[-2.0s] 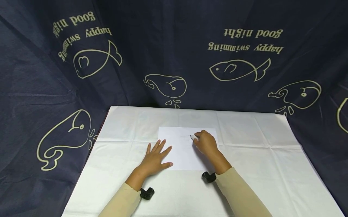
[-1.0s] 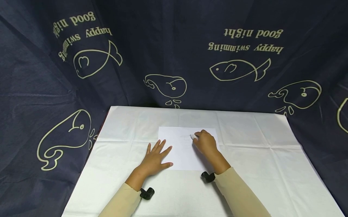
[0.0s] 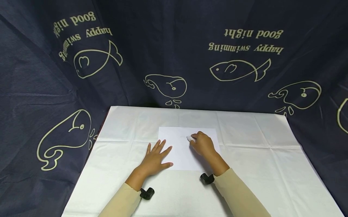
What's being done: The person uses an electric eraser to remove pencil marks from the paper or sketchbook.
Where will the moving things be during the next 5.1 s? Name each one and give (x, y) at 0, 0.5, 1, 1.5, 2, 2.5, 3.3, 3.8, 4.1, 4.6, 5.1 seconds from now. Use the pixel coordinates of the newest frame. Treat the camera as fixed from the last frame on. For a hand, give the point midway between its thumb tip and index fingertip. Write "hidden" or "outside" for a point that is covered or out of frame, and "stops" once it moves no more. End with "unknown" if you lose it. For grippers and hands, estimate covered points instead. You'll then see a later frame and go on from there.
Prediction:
right hand: (195, 138) (195, 138) (193, 138) (190, 138) (189, 139) (188, 139) (195, 139) stops

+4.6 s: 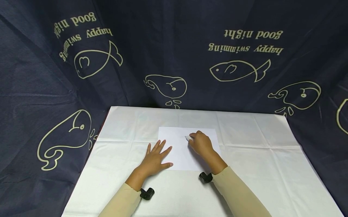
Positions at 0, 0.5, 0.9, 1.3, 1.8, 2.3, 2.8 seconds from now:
white electric eraser: (190, 138) (190, 139) (190, 140) (191, 143) (193, 147) (199, 146) hidden
right hand: (193, 139) (193, 139) (193, 141) (193, 143) (195, 147) (200, 145) unknown

